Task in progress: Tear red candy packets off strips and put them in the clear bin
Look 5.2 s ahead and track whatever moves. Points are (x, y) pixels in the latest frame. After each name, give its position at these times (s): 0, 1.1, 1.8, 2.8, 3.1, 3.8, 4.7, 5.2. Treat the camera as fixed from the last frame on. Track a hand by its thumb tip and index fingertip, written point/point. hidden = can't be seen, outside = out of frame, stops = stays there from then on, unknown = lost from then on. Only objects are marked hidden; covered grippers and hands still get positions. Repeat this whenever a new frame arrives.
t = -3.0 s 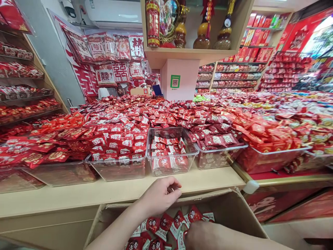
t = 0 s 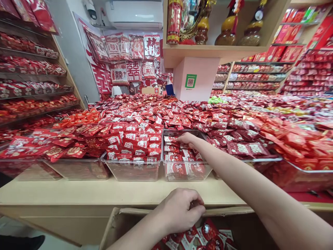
red and white candy packet: hidden hidden hidden hidden hidden (190, 178) (203, 197) (204, 200)
left hand: (203, 209)/(205, 210) (202, 207)/(205, 208) (202, 207)/(205, 208) (202, 207)/(206, 208) (203, 208)/(206, 208) (182, 172)/(184, 165) (194, 184)/(198, 188) (196, 188)/(201, 192)
right hand: (174, 140)/(178, 140) (192, 145)/(189, 144) (185, 156)/(185, 149) (188, 146)/(187, 144) (185, 154)/(184, 149) (197, 170)/(196, 172) (193, 148)/(192, 149) (182, 153)/(181, 148)

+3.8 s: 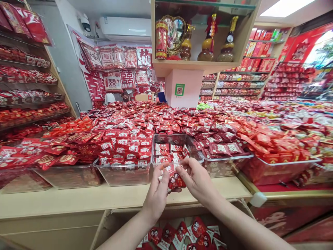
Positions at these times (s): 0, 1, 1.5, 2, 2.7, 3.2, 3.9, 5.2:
red and white candy packet: (174, 176) (186, 193) (186, 196) (187, 196) (187, 197) (187, 200) (187, 196) (175, 185)
left hand: (167, 172)/(169, 166) (178, 182)/(183, 186) (180, 185)/(185, 189) (180, 186)/(186, 190) (180, 187)/(185, 191) (180, 188)/(186, 191) (180, 186)/(185, 191) (171, 174)/(174, 169)
right hand: (179, 169)/(180, 171) (179, 151)/(178, 152) (172, 157)/(171, 153) (172, 153)/(172, 151) (163, 154)/(165, 154) unknown

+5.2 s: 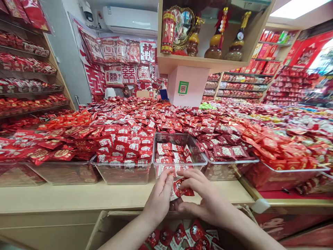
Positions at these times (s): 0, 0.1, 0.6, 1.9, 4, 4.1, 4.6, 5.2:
red and white candy packet: (178, 188) (179, 190) (177, 141) (173, 146) hidden hidden hidden hidden
left hand: (173, 176)/(176, 171) (173, 177)/(177, 172) (179, 184)/(186, 189) (186, 194)/(192, 205) (180, 191)/(187, 188) (181, 192)/(188, 190) (186, 201)/(193, 202) (185, 194)/(191, 192)
right hand: (181, 200)/(180, 189) (182, 202)/(182, 197) (180, 143)/(182, 140) (178, 144)/(175, 144) (180, 210)/(183, 217) outside unknown

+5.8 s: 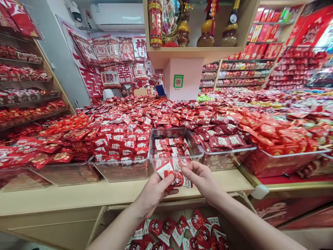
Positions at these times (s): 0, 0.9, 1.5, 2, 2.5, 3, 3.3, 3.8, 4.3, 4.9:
red and white candy packet: (183, 171) (182, 176) (179, 182) (188, 150) (166, 142) (165, 142) (174, 141) (172, 146) stops
red and white candy packet: (170, 175) (161, 179) (162, 181) (163, 181) (167, 188) (170, 189) (171, 190) (173, 192) (174, 193) (169, 186)
left hand: (175, 175)/(178, 168) (176, 177)/(177, 178) (181, 186)/(179, 174) (179, 181)/(175, 180) (182, 190)/(177, 190) (183, 191)/(179, 189) (183, 192)/(179, 191) (183, 194)/(182, 192) (184, 196)/(184, 193) (180, 188)/(177, 181)
right hand: (183, 169)/(188, 176) (183, 182)/(181, 174) (183, 183)/(181, 181) (187, 149)/(186, 148) (166, 143)/(166, 142) (164, 144)/(164, 144) (175, 142)/(174, 141) (174, 148)/(174, 145) (176, 145)/(174, 142) (173, 137)/(172, 136)

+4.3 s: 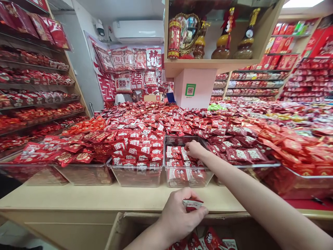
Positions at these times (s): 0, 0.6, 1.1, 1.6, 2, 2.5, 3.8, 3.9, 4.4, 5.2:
red and white candy packet: (193, 204) (188, 196) (189, 190) (198, 195) (193, 186) (192, 188) (180, 156) (180, 156) (184, 146) hidden
left hand: (205, 209)/(203, 206) (201, 200)/(196, 191) (198, 191)/(190, 173) (195, 187)/(197, 184) (196, 189)/(188, 176) (193, 185)/(193, 182) (198, 206)/(204, 206) (200, 208)/(206, 208) (202, 210)/(209, 212) (204, 211)/(209, 213)
right hand: (189, 152)/(187, 149) (186, 145)/(185, 143) (191, 180)/(192, 182) (209, 188)/(205, 188) (200, 189)/(195, 183) (193, 196)/(189, 186) (179, 164)/(175, 160) (180, 163)/(177, 159) (181, 146)/(181, 148) outside

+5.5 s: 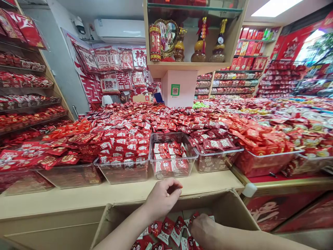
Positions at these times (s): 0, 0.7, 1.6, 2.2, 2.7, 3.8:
red and white candy packet: hidden (174, 177) (176, 174) (176, 177) (181, 170) (180, 185)
left hand: (181, 190)/(184, 190) (176, 174)/(175, 174) (169, 169)/(168, 171) (175, 175)/(170, 172) (173, 171)/(171, 170) (181, 185)/(176, 170)
right hand: (203, 243)/(199, 244) (179, 170)/(182, 179) (183, 169)/(185, 181) (178, 178)/(181, 180) (184, 172)/(182, 172) (180, 183)/(181, 175)

